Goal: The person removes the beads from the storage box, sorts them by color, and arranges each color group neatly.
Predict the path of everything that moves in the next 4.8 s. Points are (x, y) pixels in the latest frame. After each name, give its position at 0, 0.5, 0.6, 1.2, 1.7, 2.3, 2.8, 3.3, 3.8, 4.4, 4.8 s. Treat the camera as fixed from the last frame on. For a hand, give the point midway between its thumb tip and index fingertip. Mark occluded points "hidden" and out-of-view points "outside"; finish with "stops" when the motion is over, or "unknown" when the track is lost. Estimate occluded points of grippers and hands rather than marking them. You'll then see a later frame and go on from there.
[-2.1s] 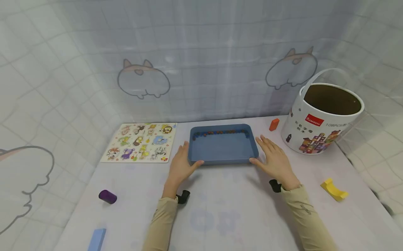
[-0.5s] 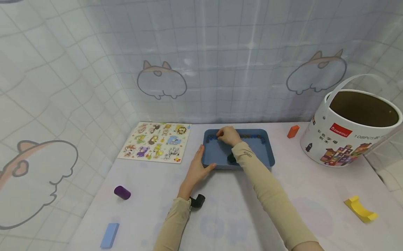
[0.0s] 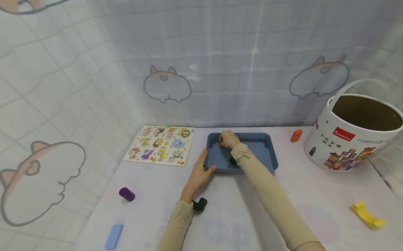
brown bead: hidden (218, 148) (217, 153) (213, 185) (215, 188) stops
reddish-brown bead: hidden hidden hidden hidden hidden hidden hidden hidden hidden (209, 147) (214, 139)
right hand: (213, 144) (211, 148) (211, 155) (207, 186) (208, 190) (212, 161) (210, 139) (208, 142) (206, 143) (203, 148) (208, 140)

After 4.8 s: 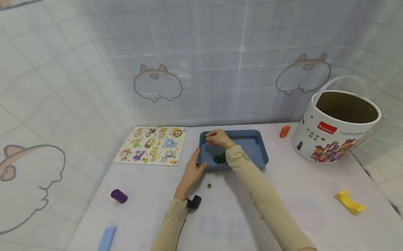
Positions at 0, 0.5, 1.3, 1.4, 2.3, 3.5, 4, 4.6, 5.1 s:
reddish-brown bead: (207, 137) (213, 141) (213, 183) stops
right hand: (201, 138) (207, 142) (208, 186) (208, 186) (208, 160) (201, 140) (199, 141) (204, 138) (198, 143)

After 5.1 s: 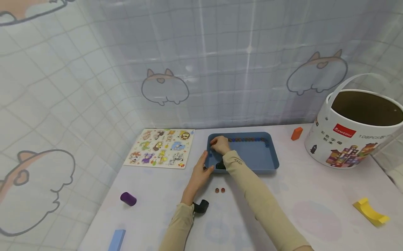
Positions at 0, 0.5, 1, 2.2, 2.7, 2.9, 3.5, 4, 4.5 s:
blue bead: (212, 145) (215, 136) (220, 143) (216, 205) stops
right hand: (205, 146) (210, 137) (214, 145) (210, 199) (214, 149) (212, 140) (209, 141) (206, 144) (204, 143)

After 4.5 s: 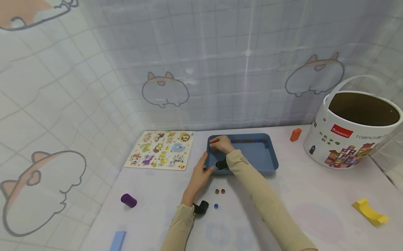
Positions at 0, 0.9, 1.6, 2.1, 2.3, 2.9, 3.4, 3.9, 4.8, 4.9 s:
blue bead: (210, 144) (210, 144) (216, 185) (220, 197) (221, 199) (223, 203) stops
right hand: (204, 145) (204, 145) (211, 187) (215, 200) (217, 202) (217, 208) (216, 203) (218, 144) (210, 140) (209, 141)

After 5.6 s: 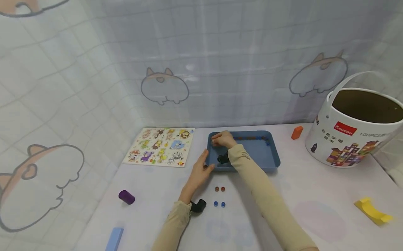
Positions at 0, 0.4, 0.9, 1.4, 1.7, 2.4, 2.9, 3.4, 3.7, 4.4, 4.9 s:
brown bead: (212, 140) (217, 137) (224, 163) (228, 185) (227, 188) stops
right hand: (207, 140) (212, 137) (219, 165) (224, 187) (222, 190) (219, 174) (217, 136) (211, 135) (210, 136) (205, 145) (202, 137)

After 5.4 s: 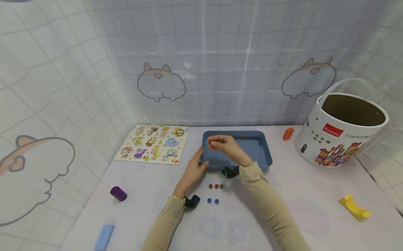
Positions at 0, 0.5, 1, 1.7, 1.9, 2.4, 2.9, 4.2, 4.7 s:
brown bead: (209, 142) (222, 173) (228, 185) stops
right hand: (205, 142) (218, 174) (223, 188) (221, 189) (220, 188) (221, 180) (219, 147) (206, 135) (207, 138)

